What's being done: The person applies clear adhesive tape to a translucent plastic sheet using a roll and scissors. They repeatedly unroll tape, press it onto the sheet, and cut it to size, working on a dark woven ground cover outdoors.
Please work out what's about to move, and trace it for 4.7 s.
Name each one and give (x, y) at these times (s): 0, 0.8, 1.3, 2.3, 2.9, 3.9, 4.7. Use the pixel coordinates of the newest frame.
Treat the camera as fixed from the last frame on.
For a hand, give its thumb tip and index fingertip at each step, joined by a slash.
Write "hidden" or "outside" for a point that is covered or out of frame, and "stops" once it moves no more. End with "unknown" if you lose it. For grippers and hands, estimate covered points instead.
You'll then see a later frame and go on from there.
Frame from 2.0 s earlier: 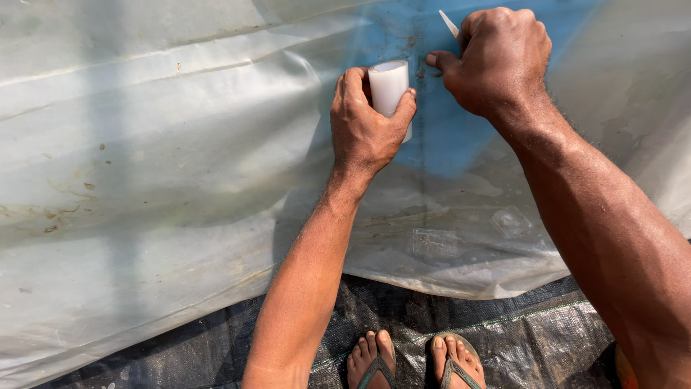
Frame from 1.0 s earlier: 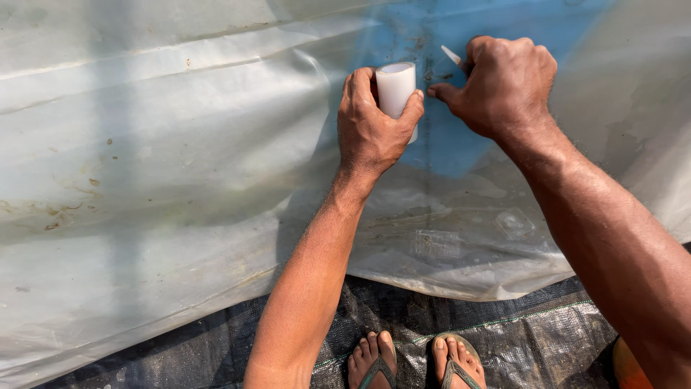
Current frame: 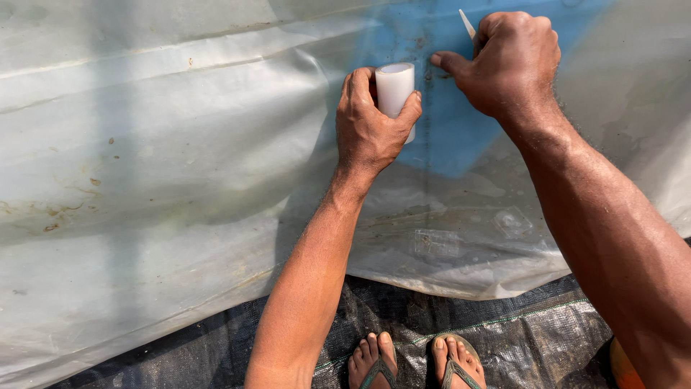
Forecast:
roll of clear tape: (395, 95) (397, 104) (392, 104) (391, 106) (389, 109) (387, 111) (386, 114)
pink-handled scissors: (472, 32) (457, 186) (438, 156) (420, 145) (415, 134) (415, 134) (413, 115)
left hand: (418, 95)/(382, 79) (414, 96)/(384, 82) (408, 96)/(380, 80) (408, 95)/(382, 82) (403, 96)/(378, 85) (402, 98)/(378, 86) (399, 102)/(379, 93)
right hand: (442, 59)/(482, 65) (445, 211)/(447, 194) (441, 182)/(422, 153) (415, 166)/(407, 154) (412, 153)/(406, 139) (413, 151)/(412, 145) (413, 134)/(412, 128)

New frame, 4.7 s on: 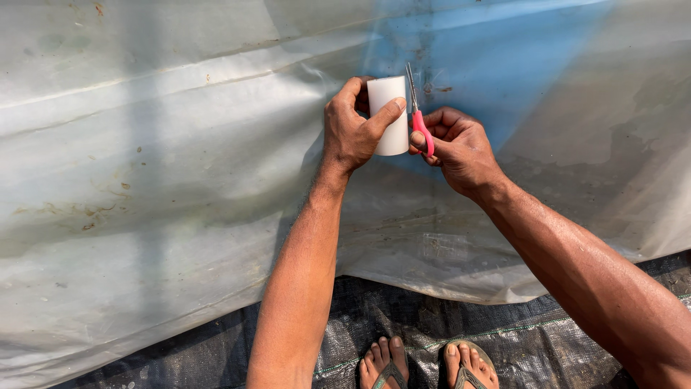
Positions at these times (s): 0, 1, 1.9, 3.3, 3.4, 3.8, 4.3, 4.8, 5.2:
roll of clear tape: (389, 115) (380, 129) (411, 138) (398, 139) (398, 139) (397, 139) (401, 138) (411, 141) (396, 140)
pink-handled scissors: (417, 115) (512, 60) (457, 53) (437, 74) (443, 65) (440, 67) (456, 49) (458, 34) (465, 41)
left hand: (400, 102)/(382, 93) (380, 121)/(385, 96) (415, 143)/(408, 113) (404, 137)/(398, 115) (403, 138)/(398, 116) (403, 136)/(398, 114) (408, 135)/(400, 114) (416, 139)/(407, 120) (402, 131)/(393, 115)
right hand: (417, 134)/(417, 127) (491, 90)/(498, 63) (434, 83)/(468, 85) (419, 105)/(457, 84) (422, 99)/(461, 84) (429, 98)/(459, 78) (432, 86)/(471, 77) (432, 64)/(473, 62) (450, 63)/(477, 65)

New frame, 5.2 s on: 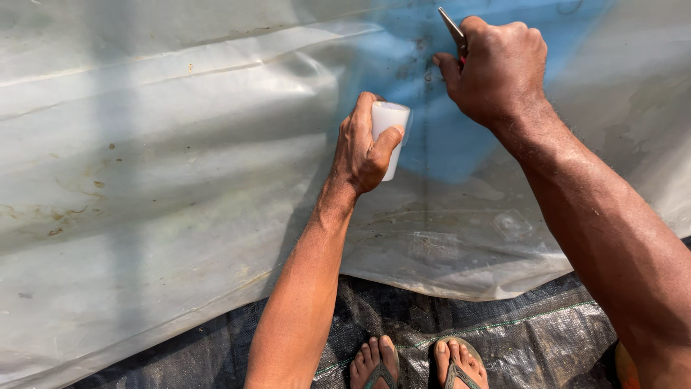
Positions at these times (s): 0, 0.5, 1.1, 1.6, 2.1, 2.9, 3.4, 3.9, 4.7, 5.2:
roll of clear tape: (389, 136) (391, 136) (383, 134) (385, 128) (429, 177) (444, 201) (443, 206) (471, 218) (477, 236) (464, 218)
pink-handled scissors: (458, 37) (465, 55) (475, 62) (529, 295) (462, 281) hidden hidden hidden (509, 254) (482, 248)
blue plastic lid: (459, 70) (459, 70) (459, 70) (459, 70) (459, 70) (459, 70) (452, 99) (463, 151) (534, 194) (534, 194)
left hand: (395, 128)/(386, 111) (398, 128)/(390, 109) (389, 120)/(388, 105) (388, 117)/(389, 99) (431, 169)/(432, 148) (449, 192)/(447, 171) (449, 199)/(447, 177) (479, 217)/(478, 191) (488, 234)/(486, 213) (475, 213)/(474, 194)
right hand: (443, 59)/(469, 62) (454, 80)/(476, 72) (464, 84)/(484, 78) (540, 267)/(527, 266) (459, 245)/(454, 244) (444, 202)/(439, 202) (440, 222)/(433, 221) (480, 263)/(469, 256) (506, 252)/(546, 211) (484, 249)/(507, 205)

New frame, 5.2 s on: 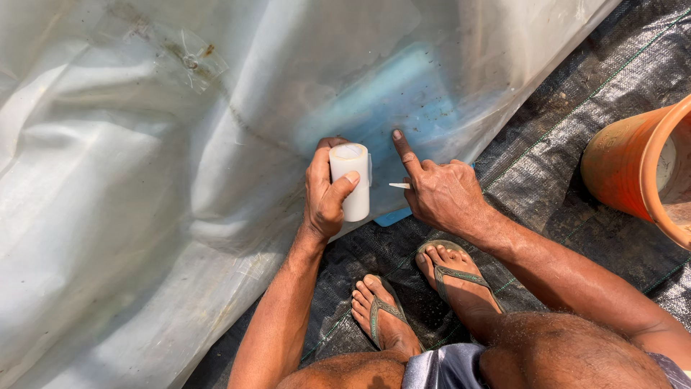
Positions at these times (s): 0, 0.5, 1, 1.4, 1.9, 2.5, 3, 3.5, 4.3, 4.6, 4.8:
roll of clear tape: (351, 182) (331, 167) (356, 176) (369, 177) (398, 186) (403, 190) (408, 187) (403, 194) (399, 201) (403, 202) (408, 202)
pink-handled scissors: (403, 186) (407, 177) (420, 172) (442, 164) (450, 159) (451, 153) (452, 152) (449, 167) (454, 175) (458, 183) (477, 193)
left hand: (353, 175)/(354, 148) (326, 159)/(331, 133) (359, 171)/(350, 147) (378, 172)/(361, 149) (403, 185)/(386, 163) (410, 198)/(390, 171) (416, 194)/(398, 165) (418, 193)/(389, 178) (407, 205)/(387, 176) (409, 206)/(390, 177) (416, 204)/(398, 174)
right hand: (409, 183)/(403, 131) (411, 174)/(394, 127) (418, 172)/(404, 128) (423, 160)/(416, 143) (414, 183)/(412, 166) (417, 175)/(418, 174) (422, 169)/(426, 167) (419, 171)/(428, 172) (416, 185)/(424, 183) (420, 186)/(428, 184) (443, 183)/(440, 178)

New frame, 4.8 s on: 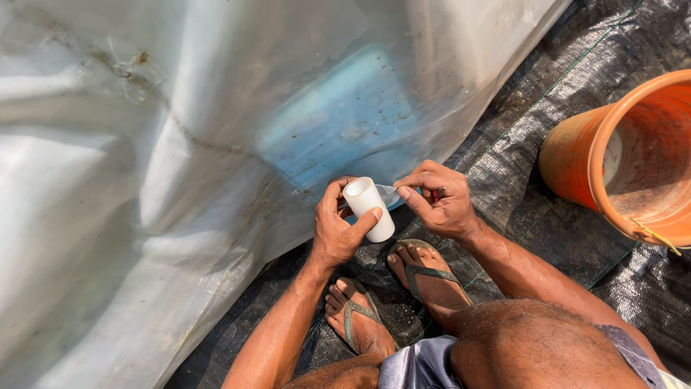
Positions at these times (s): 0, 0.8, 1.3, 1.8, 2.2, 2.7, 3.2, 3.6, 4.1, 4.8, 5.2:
roll of clear tape: (369, 209) (413, 201) (408, 180) (351, 174) (341, 178) (330, 189) (386, 168) (506, 116) (513, 56) (480, 28) (461, 30)
pink-handled scissors: (434, 197) (511, 99) (497, 96) (482, 94) (436, 99) (494, 92) (539, 71) (560, 68) (560, 103) (477, 148) (487, 150)
blue plastic lid: (345, 132) (345, 132) (345, 132) (345, 132) (345, 132) (345, 132) (345, 132) (345, 132) (345, 132) (370, 144) (393, 147)
translucent plastic sheet: (184, 153) (184, 153) (184, 153) (184, 153) (184, 153) (184, 153) (184, 153) (184, 153) (277, 80) (314, 66) (303, 68)
left hand: (377, 210)/(360, 182) (416, 199)/(410, 169) (412, 179)/(401, 150) (345, 173)/(338, 143) (336, 179)/(332, 146) (322, 187)/(321, 155) (387, 166)/(380, 130) (512, 128)/(520, 74) (517, 65)/(534, 14) (498, 27)/outside (479, 27)/outside
right hand: (401, 189)/(399, 184) (468, 98)/(515, 90) (523, 53)/(560, 48) (428, 106)/(482, 95) (390, 124)/(440, 97) (429, 104)/(494, 89) (478, 82)/(525, 58) (527, 62)/(551, 49) (560, 66)/(555, 74) (455, 160)/(456, 137) (469, 169)/(464, 141)

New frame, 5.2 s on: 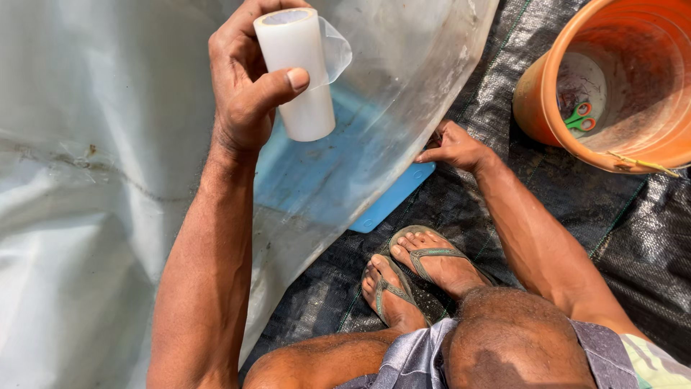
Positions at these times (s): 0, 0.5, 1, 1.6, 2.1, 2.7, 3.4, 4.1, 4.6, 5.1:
roll of clear tape: (297, 76) (321, 86) (357, 140) (317, 108) (330, 117) (424, 142) (432, 148) (438, 137) (424, 140) (435, 123)
pink-handled scissors: (435, 138) (491, 110) (492, 111) (459, 133) (419, 116) (488, 102) (481, 99) (480, 105) (483, 93) (486, 78)
blue plastic lid: (340, 160) (397, 111) (409, 99) (397, 64) stops
translucent plastic sheet: (173, 146) (194, 126) (203, 126) (172, 153) (175, 173) (222, 166) stops
left hand: (301, 76)/(304, 21) (327, 89)/(329, 30) (361, 150)/(372, 93) (317, 105)/(324, 52) (335, 115)/(329, 67) (437, 142)/(403, 117) (454, 148)/(425, 122) (453, 132)/(423, 118) (439, 120)/(400, 135) (462, 107)/(420, 104)
right hand: (422, 161)/(412, 134) (469, 109)/(463, 83) (476, 102)/(471, 82) (415, 134)/(444, 109) (392, 156)/(416, 104) (456, 119)/(446, 105) (445, 125)/(452, 123) (438, 100)/(452, 101) (442, 78)/(456, 85) (443, 66)/(460, 67)

